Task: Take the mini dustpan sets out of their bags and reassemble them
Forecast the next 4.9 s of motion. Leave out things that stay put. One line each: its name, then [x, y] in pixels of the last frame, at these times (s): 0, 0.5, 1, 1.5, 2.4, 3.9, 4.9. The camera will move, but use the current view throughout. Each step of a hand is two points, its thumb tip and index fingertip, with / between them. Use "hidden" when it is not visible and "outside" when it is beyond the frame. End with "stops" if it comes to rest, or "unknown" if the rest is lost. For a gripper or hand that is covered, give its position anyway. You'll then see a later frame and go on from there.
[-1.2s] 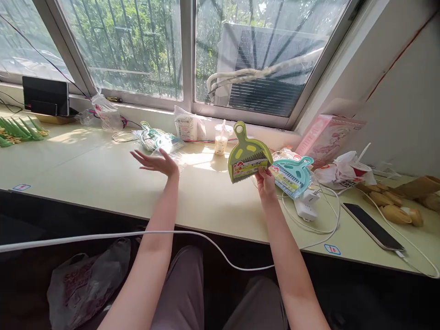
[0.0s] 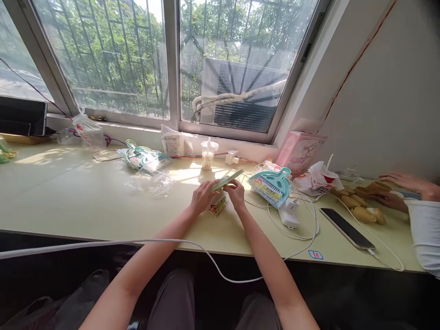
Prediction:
green mini dustpan: [225, 182] [224, 182] [195, 170] [204, 195] [202, 179] [222, 183] [225, 187]
green mini brush: [228, 180] [227, 180] [236, 187] [230, 200] [229, 204] [221, 187] [224, 189]
left hand: [218, 191]/[220, 182] [209, 187]/[215, 179] [179, 174]/[180, 171] [193, 187]/[195, 184] [185, 173]/[187, 172] [218, 183]/[217, 177] [221, 182]/[221, 179]
right hand: [224, 185]/[226, 183] [223, 184]/[226, 183] [238, 178]/[237, 181] [229, 191]/[234, 193] [237, 192]/[236, 193] [229, 181]/[233, 174] [227, 179]/[228, 179]

